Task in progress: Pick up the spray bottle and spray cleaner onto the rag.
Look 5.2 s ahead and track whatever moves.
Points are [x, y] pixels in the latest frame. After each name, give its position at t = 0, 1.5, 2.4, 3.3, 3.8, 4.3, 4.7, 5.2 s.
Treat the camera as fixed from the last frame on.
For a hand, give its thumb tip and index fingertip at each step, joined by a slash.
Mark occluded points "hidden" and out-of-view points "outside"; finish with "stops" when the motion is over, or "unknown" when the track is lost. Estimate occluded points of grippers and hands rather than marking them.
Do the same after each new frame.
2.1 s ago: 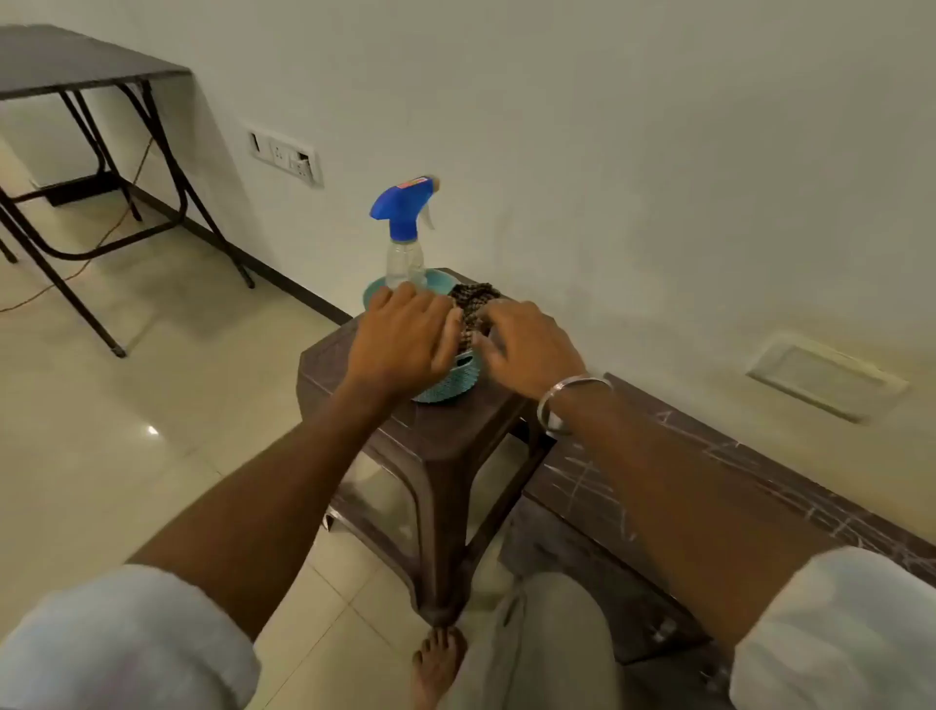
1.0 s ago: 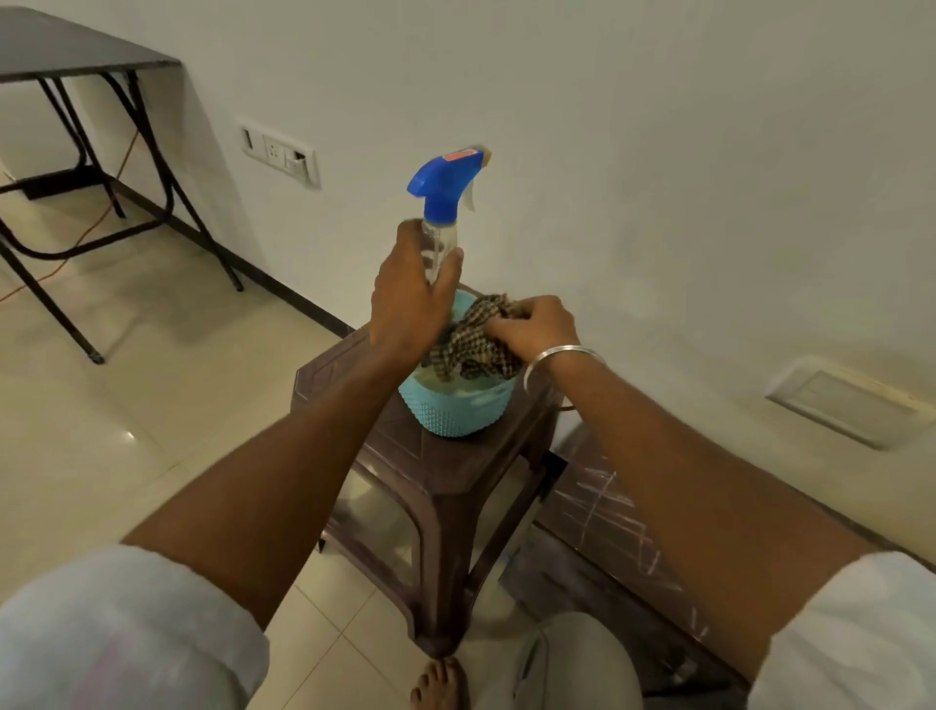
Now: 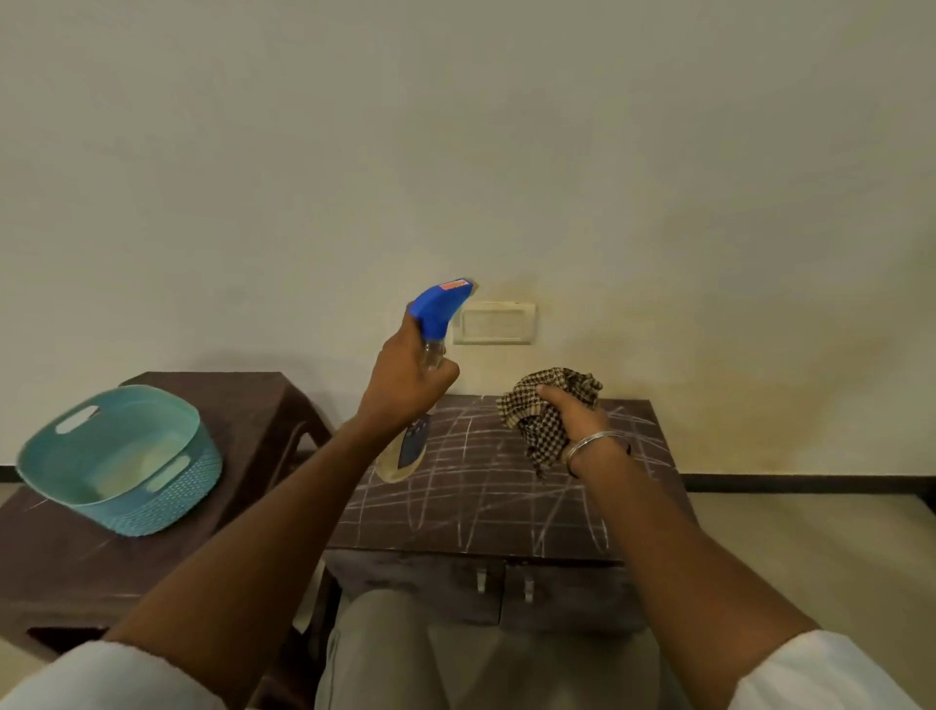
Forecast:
clear spray bottle with blue trigger: [420, 384] [398, 470] [415, 454] [381, 484] [184, 404] [9, 373] [42, 417] [24, 421]
checkered rag: [544, 414] [539, 433] [525, 433] [507, 430] [334, 376] [180, 374] [187, 399] [312, 417]
left hand: [449, 365]/[444, 328] [479, 439]/[463, 406] [480, 441]/[443, 419] [456, 443]/[438, 404] [227, 286]/[216, 260] [10, 258]/outside [78, 343]/[67, 331] [145, 414]/[129, 411]
right hand: [527, 382]/[550, 397] [550, 422]/[535, 411] [535, 420]/[519, 410] [512, 412]/[497, 403] [337, 349]/[328, 357] [168, 351]/[185, 356] [165, 396]/[181, 384] [306, 410]/[309, 402]

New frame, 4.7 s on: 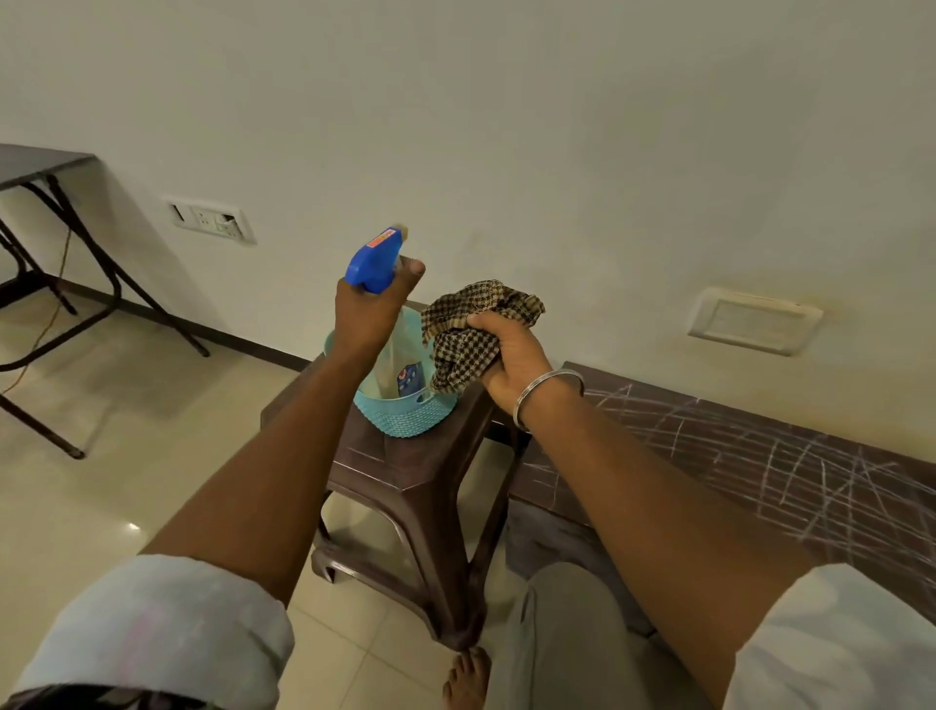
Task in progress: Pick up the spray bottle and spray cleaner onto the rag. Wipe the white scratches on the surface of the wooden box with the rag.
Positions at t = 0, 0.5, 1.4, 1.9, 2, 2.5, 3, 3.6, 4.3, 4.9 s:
checkered rag: [471, 331] [574, 377] outside outside outside outside outside outside outside outside
left hand: [418, 261]/[412, 249] [467, 337]/[451, 331] outside [914, 633]/[893, 604] [922, 637]/[892, 596] [905, 615]/[881, 562] [916, 617]/[889, 554] [921, 614]/[880, 555] stops
right hand: [461, 324]/[464, 316] [575, 369]/[568, 361] outside outside outside outside outside outside outside outside

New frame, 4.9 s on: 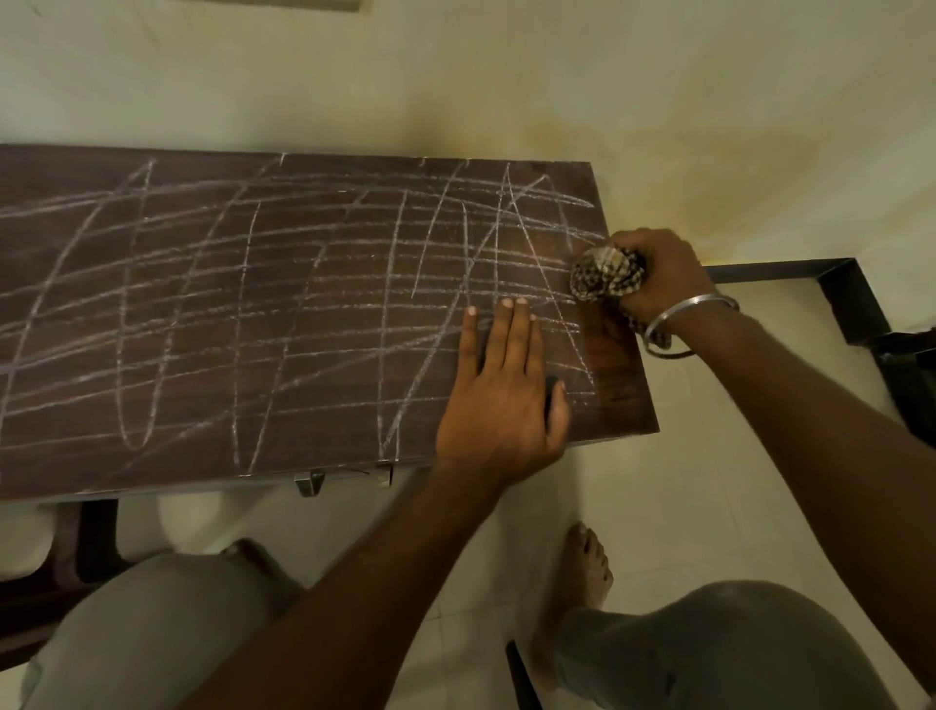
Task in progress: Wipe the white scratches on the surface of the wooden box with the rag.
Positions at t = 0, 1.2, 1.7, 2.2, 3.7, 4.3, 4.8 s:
checkered rag: [608, 274] [575, 157] [551, 153] [539, 154] [561, 242] [570, 327] [573, 372]
left hand: [562, 380]/[528, 314] [560, 378]/[528, 317] [509, 382]/[478, 315] [516, 381]/[483, 315] [508, 385]/[478, 317] [509, 394]/[479, 320] [507, 395]/[477, 322]
right hand: [604, 288]/[597, 276] [568, 157]/[573, 163] [549, 156]/[548, 155] [537, 160]/[531, 155] [569, 262]/[555, 228] [567, 343]/[552, 312] [563, 385]/[550, 349]

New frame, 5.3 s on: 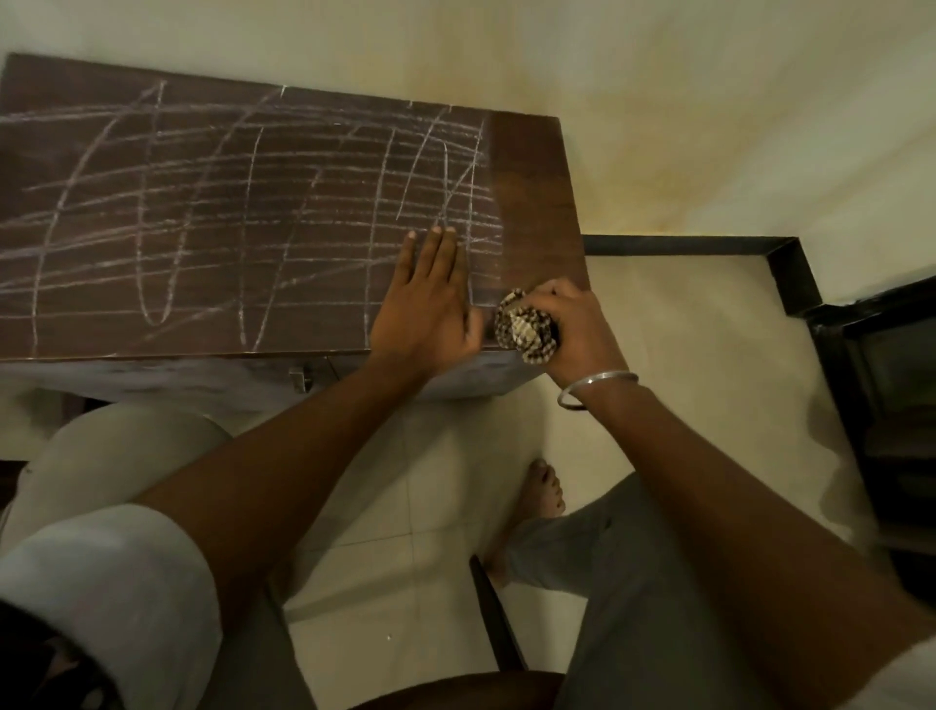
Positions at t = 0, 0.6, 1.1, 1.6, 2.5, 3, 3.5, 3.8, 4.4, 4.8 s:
checkered rag: [526, 329] [492, 321] [503, 297] [493, 276] [494, 249] [494, 226] [487, 193] [488, 185] [489, 163] [477, 111]
left hand: [477, 302]/[452, 244] [434, 298]/[420, 243] [442, 295]/[428, 240] stops
right hand: [512, 339]/[508, 307] [465, 346]/[497, 299] [513, 318]/[490, 277] [500, 291]/[477, 258] [501, 265]/[480, 232] [497, 245]/[480, 207] [493, 211]/[477, 174] [493, 206]/[479, 166] [495, 182]/[480, 143] [478, 127]/[473, 98]

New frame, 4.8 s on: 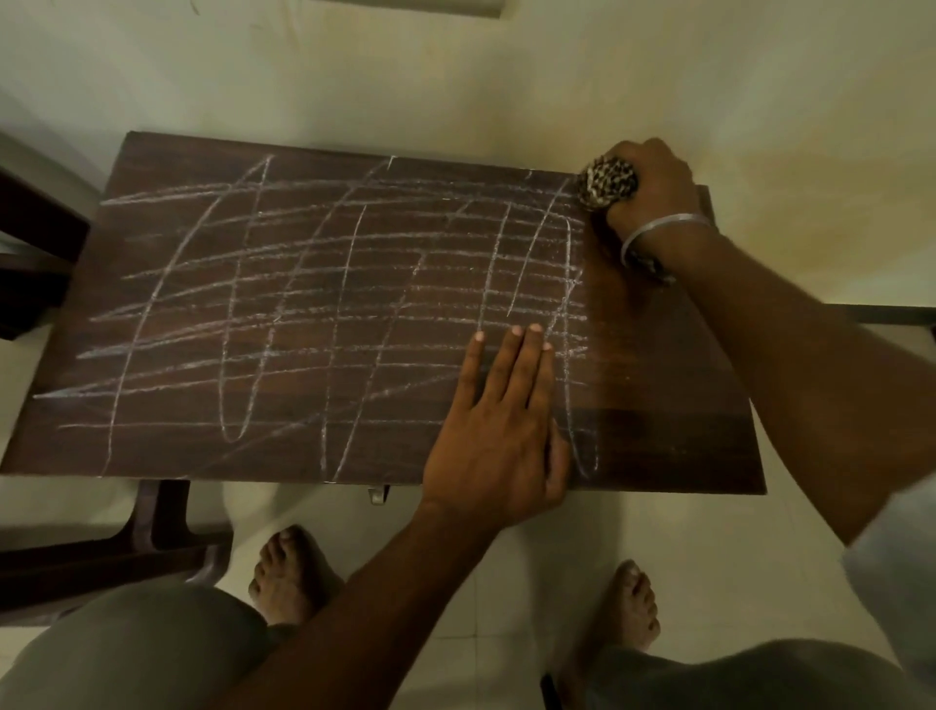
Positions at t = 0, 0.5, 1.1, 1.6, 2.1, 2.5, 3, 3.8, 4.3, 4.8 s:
checkered rag: [608, 184] [589, 192] [579, 240] [586, 294] [585, 339] [584, 371] [577, 404] [585, 469] [536, 440] [527, 432]
left hand: [561, 422]/[541, 343] [562, 422]/[542, 344] [562, 426]/[540, 346] [478, 417]/[459, 344] stops
right hand: [608, 204]/[604, 169] [587, 207]/[579, 175] [578, 254]/[564, 221] [593, 318]/[566, 281] [585, 364]/[559, 324] [592, 390]/[563, 343] [582, 429]/[561, 378] [586, 495]/[564, 444] [545, 464]/[518, 412] [536, 456]/[506, 404]

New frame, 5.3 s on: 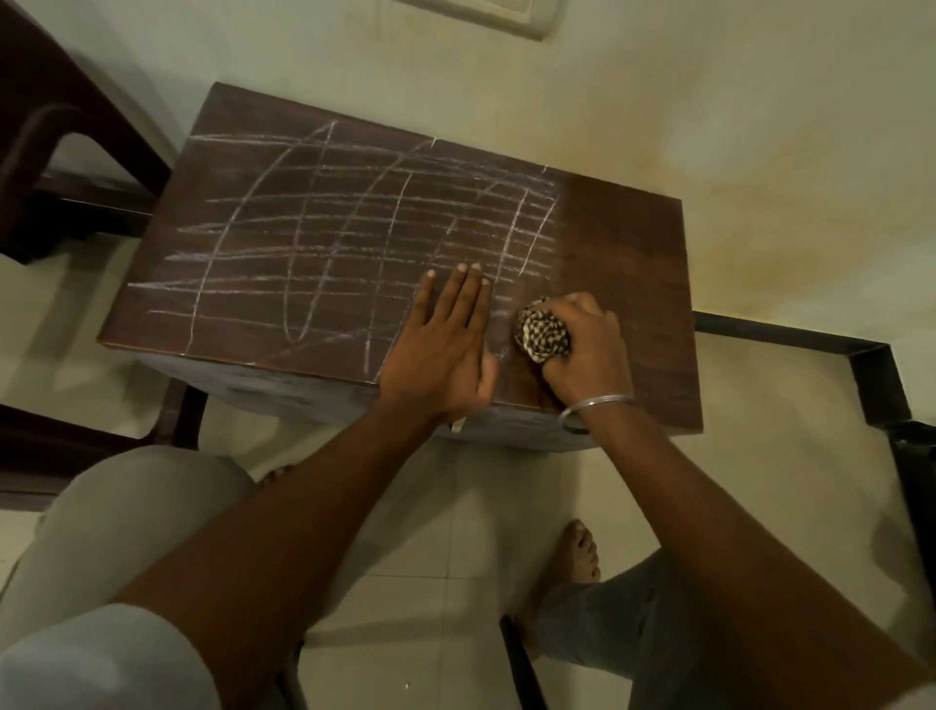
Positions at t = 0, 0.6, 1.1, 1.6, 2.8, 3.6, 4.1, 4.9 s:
checkered rag: [543, 332] [550, 293] [546, 270] [551, 233] [519, 211] [515, 203] [510, 228] [493, 335]
left hand: [490, 346]/[477, 281] [489, 347]/[476, 298] [492, 343]/[477, 296] [491, 341]/[477, 295] [492, 343]/[477, 296] [423, 321]/[409, 271] stops
right hand: [552, 352]/[533, 308] [556, 311]/[541, 271] [547, 286]/[538, 249] [551, 250]/[546, 212] [519, 230]/[512, 197] [515, 225]/[507, 191] [516, 249]/[507, 212] [495, 357]/[484, 307]

